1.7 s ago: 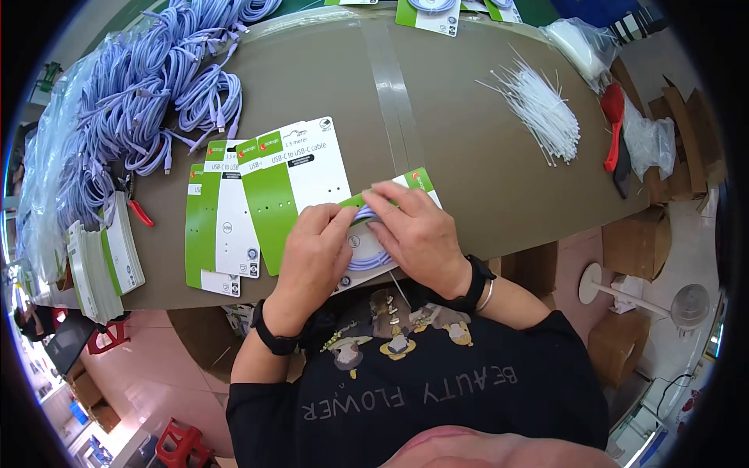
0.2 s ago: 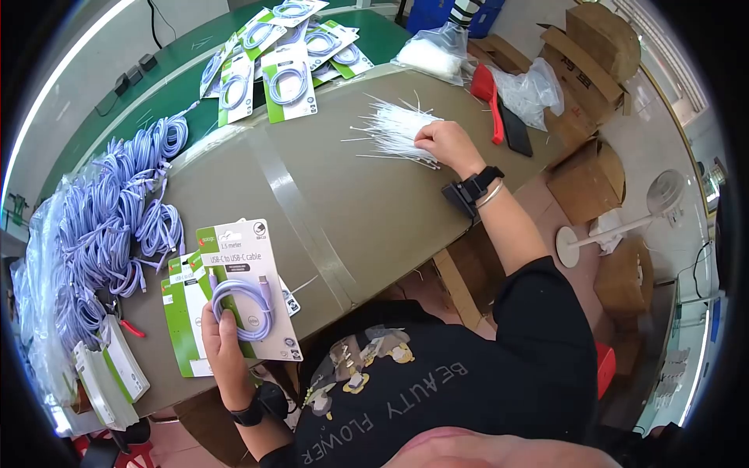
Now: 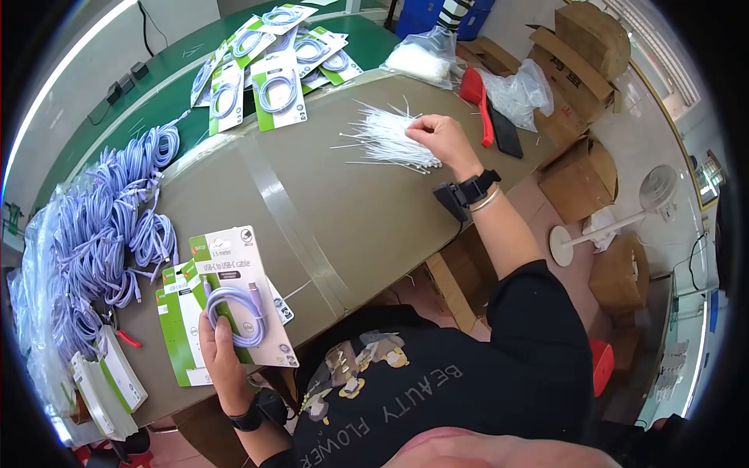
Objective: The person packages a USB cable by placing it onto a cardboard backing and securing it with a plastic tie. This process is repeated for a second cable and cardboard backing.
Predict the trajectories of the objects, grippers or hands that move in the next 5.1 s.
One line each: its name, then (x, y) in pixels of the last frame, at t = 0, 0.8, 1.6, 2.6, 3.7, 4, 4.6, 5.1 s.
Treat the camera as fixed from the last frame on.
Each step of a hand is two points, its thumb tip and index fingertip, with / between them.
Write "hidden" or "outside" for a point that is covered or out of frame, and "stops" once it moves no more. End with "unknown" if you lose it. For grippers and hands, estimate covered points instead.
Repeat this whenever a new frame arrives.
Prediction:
green and white cardboard backing card: (240, 298) (184, 337) (269, 281) (270, 258) (272, 258) (274, 259) (277, 271) (280, 281)
coiled purple USB cable: (235, 316) hidden (256, 308) (265, 274) (276, 276) (278, 276) (279, 289) (281, 301)
white plastic zip tie: (407, 117) (238, 320) hidden (273, 276) hidden hidden (293, 285) (267, 298)
left hand: (218, 317)/(220, 299) (179, 343)/(212, 314) (249, 309)/(244, 287) (255, 285)/(250, 274) (265, 290)/(254, 267) (270, 294)/(262, 271) (281, 298)/(281, 271) (276, 310)/(261, 284)
right hand: (409, 133)/(412, 133) (275, 310)/(276, 305) (271, 304)/(254, 301) (284, 270)/(280, 277) (283, 285)/(289, 284) (280, 284)/(287, 285) (273, 259)/(274, 246) (255, 228)/(262, 212)

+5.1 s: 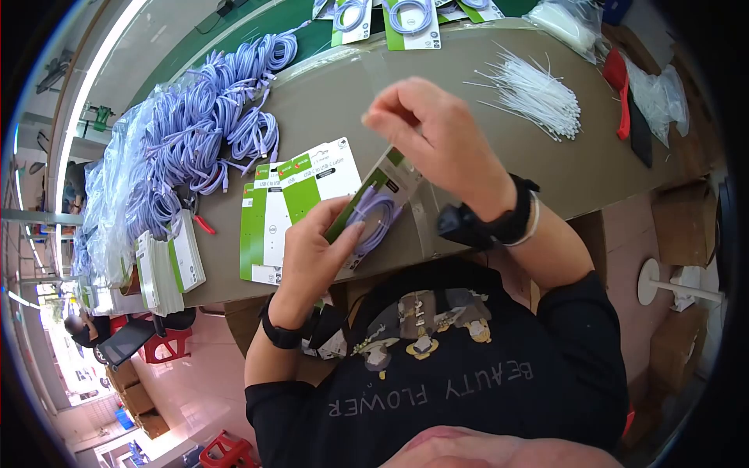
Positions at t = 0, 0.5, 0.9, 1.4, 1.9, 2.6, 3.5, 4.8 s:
green and white cardboard backing card: (377, 201) (358, 195) (366, 199) (342, 202) (411, 224) (356, 195) (352, 183) (290, 204)
coiled purple USB cable: (371, 222) (365, 217) (360, 216) (337, 223) (393, 254) (357, 216) (358, 204) hidden
white plastic zip tie: (357, 215) (352, 205) (332, 210) (308, 216) (356, 242) (325, 214) hidden hidden
left hand: (363, 230)/(355, 199) (362, 232)/(338, 197) (350, 225)/(331, 191) (321, 230)/(312, 197) (346, 253)/(356, 216) (341, 232)/(324, 196) (338, 219)/(315, 190) (296, 208)/(340, 188)
right hand: (363, 137)/(375, 122) (358, 186)/(370, 182) (372, 198)/(374, 183) (407, 148)/(399, 138) (409, 192)/(364, 197) (387, 188)/(383, 152) (377, 235)/(377, 172) (550, 115)/(549, 104)

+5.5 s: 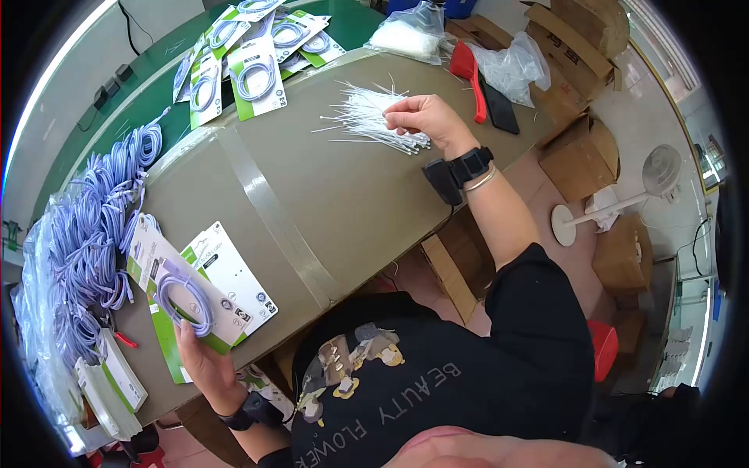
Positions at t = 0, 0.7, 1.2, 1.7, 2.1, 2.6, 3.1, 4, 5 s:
green and white cardboard backing card: (187, 287) (189, 292) (200, 280) (199, 260) (189, 270) (262, 287) (326, 305) (223, 255) (195, 297)
coiled purple USB cable: (184, 303) (186, 303) (188, 303) (211, 283) (208, 295) hidden hidden (217, 296) (214, 282)
white plastic zip tie: hidden (217, 291) (222, 290) (209, 307) (198, 321) (186, 339) (226, 359) hidden hidden
white plastic zip tie: (377, 115) (227, 327) (222, 330) (226, 318) (230, 307) hidden hidden hidden (209, 348)
left hand: (181, 324)/(180, 295) (184, 324)/(201, 311) (187, 326)/(205, 307) (215, 314)/(196, 300) (223, 323)/(189, 319) (238, 325)/(213, 328) (247, 337)/(230, 327) (214, 330)/(196, 298) (193, 318)/(218, 303)
right hand: (387, 120)/(383, 117) (261, 309)/(258, 304) (256, 312)/(252, 306) (252, 321)/(245, 317) (244, 309)/(244, 296) (249, 315)/(250, 294) (257, 314)/(246, 302) (262, 277)/(253, 266) (257, 298)/(249, 280)

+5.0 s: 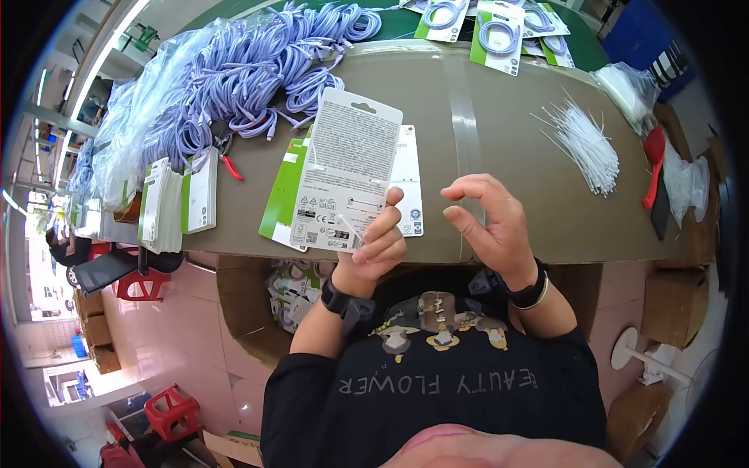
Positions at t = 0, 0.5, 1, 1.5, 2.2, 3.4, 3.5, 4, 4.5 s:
green and white cardboard backing card: (348, 173) (395, 161) hidden hidden (562, 63) stops
green and white cardboard backing card: (406, 187) (406, 187) (406, 187) (430, 190) (416, 174) stops
coiled purple USB cable: hidden hidden (308, 90) (295, 96) (353, 133) (416, 181) (419, 187) (431, 213) (434, 219)
green and white cardboard backing card: hidden hidden hidden (355, 173) (353, 174) (381, 148) stops
left hand: (350, 188)/(397, 192) (363, 189)/(366, 169) (364, 217)/(337, 189) (382, 229)/(368, 199) (377, 228)/(368, 203) (355, 173)/(391, 207) (352, 170)/(383, 214) (388, 180)/(401, 226) (401, 192)/(406, 228)
right hand: (449, 213)/(452, 193) (458, 210)/(448, 199) (456, 18)/(454, 21) (302, 91)/(301, 82) (416, 104)/(390, 113) (449, 169)/(418, 166) (460, 167)/(422, 164) (459, 175)/(417, 177) (446, 188)/(417, 194)

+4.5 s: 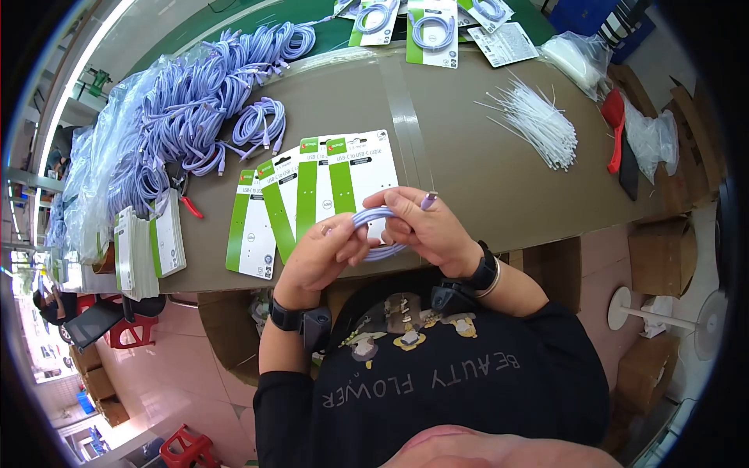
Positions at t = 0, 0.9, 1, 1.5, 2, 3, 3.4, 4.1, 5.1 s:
green and white cardboard backing card: (363, 181) (363, 181) (363, 181) (378, 192) (395, 156) (316, 162) (330, 169) (344, 159) (398, 189)
coiled purple USB cable: (377, 233) (369, 195) (368, 192) (366, 190) (372, 172) (272, 131) (292, 165) (298, 191) (371, 195)
white plastic zip tie: hidden hidden hidden hidden hidden hidden (545, 143) (369, 197) hidden
left hand: (344, 210)/(355, 243) (348, 187)/(354, 172) (346, 187)/(353, 171) (354, 178)/(360, 167) (386, 211)/(374, 178) (306, 200)/(308, 179) (314, 199)/(317, 174) (330, 199)/(328, 175) (370, 227)/(369, 200)
right hand: (387, 197)/(362, 208) (411, 180)/(403, 170) (412, 175)/(402, 167) (374, 165)/(369, 164) (386, 175)/(381, 164) (545, 142)/(545, 142) (539, 122)/(534, 118) (410, 215)/(418, 213) (396, 215)/(400, 205)

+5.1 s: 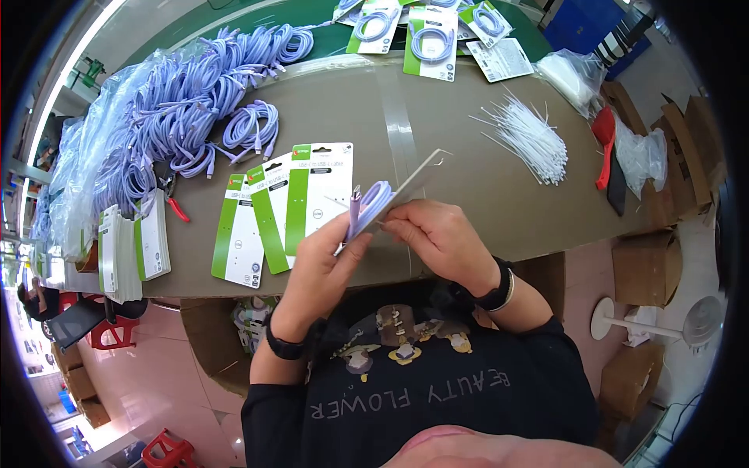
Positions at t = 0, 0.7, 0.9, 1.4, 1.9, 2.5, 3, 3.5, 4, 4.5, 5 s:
green and white cardboard backing card: (392, 201) (390, 254) (384, 257) (381, 256) (388, 244) (385, 248) (390, 249) (379, 240) (374, 245) stops
coiled purple USB cable: (369, 208) (373, 244) (370, 243) (367, 242) (364, 234) (365, 245) (368, 245) hidden hidden hidden hidden
white plastic zip tie: hidden (378, 249) (401, 273) (384, 252) (368, 234) (381, 257) (392, 277) (402, 233) (384, 228) (392, 232) (384, 239)
left hand: (365, 239)/(363, 212) (363, 276)/(374, 260) (362, 282)/(377, 268) (363, 282)/(378, 267) (351, 271)/(364, 252) (350, 278)/(350, 266) (349, 277)/(346, 265) (370, 194)/(368, 170) (379, 238)/(379, 230) (378, 240)/(379, 233) (373, 241)/(373, 233)
right hand: (391, 229)/(395, 219) (396, 242)/(391, 236) (390, 251)/(386, 244) (387, 241)/(387, 232) (391, 269)/(385, 267) (403, 284)/(398, 283) (415, 299)/(408, 295) (407, 235)/(407, 227) (398, 233)/(394, 225) (407, 241)/(401, 226) (391, 237)/(394, 224)

